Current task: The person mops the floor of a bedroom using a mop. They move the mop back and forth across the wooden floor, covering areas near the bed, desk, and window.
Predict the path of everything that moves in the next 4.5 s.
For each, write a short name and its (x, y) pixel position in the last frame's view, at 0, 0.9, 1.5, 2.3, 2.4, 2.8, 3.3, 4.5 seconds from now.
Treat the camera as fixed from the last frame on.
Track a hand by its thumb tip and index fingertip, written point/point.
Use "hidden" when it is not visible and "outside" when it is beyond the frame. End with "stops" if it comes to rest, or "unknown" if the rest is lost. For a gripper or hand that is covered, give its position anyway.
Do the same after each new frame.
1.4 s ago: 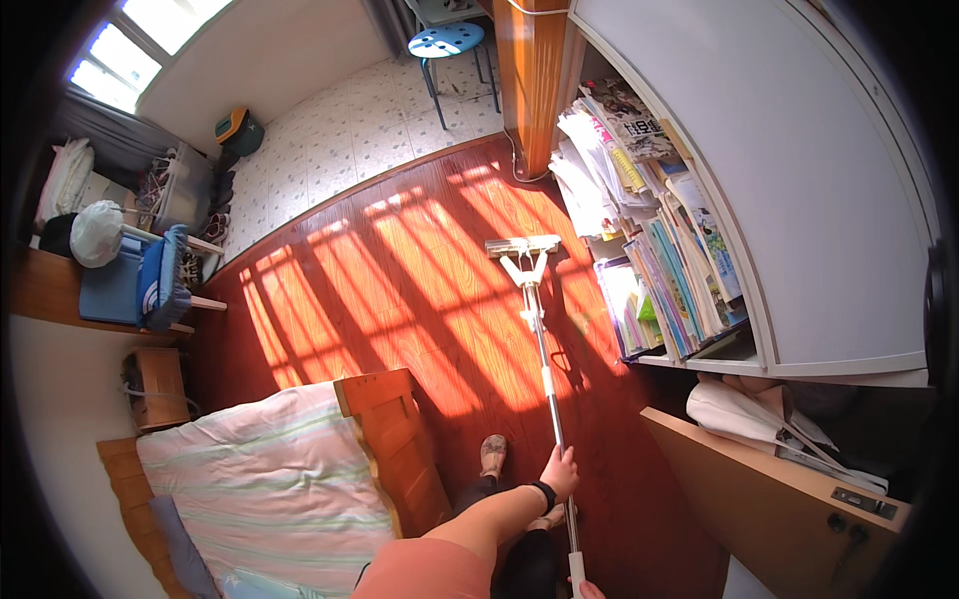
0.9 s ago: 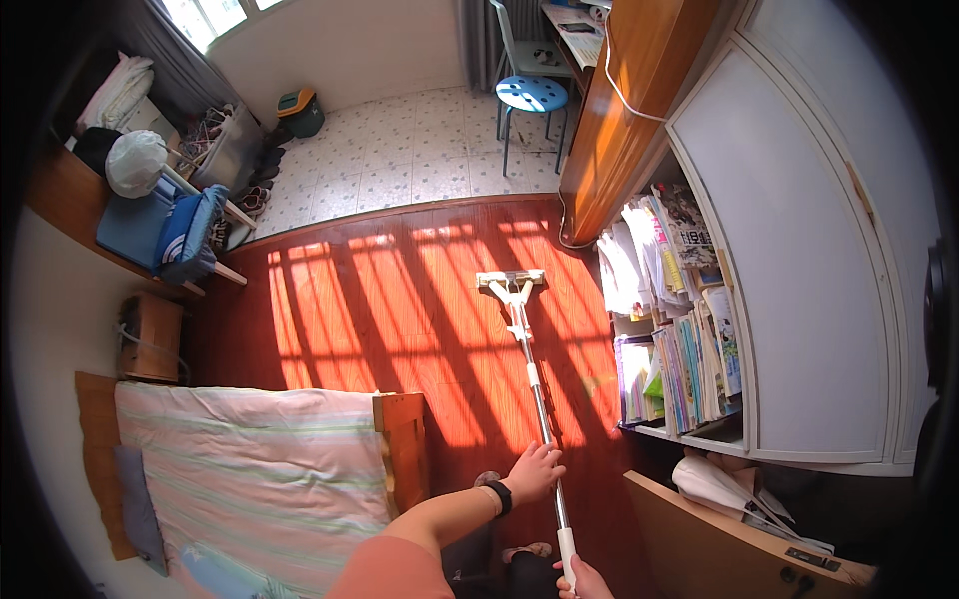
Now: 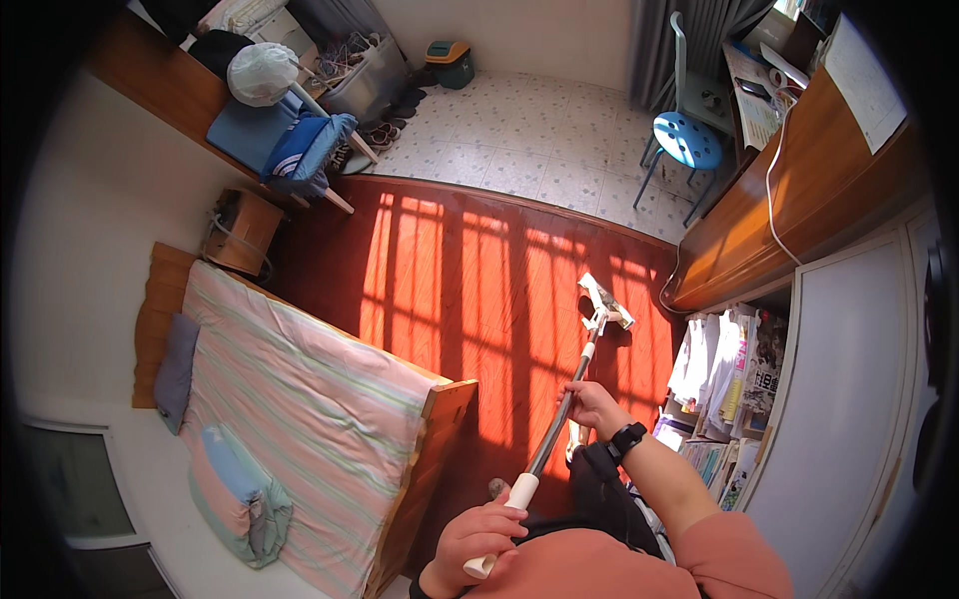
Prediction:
white mop with metal handle: (572, 389) (570, 424) (493, 583) outside outside outside outside outside
left hand: (522, 544)/(515, 541) (550, 526)/(545, 526) outside outside outside outside outside outside
right hand: (567, 379)/(564, 384) (576, 392)/(577, 393) (503, 533)/(505, 535) outside outside outside outside outside

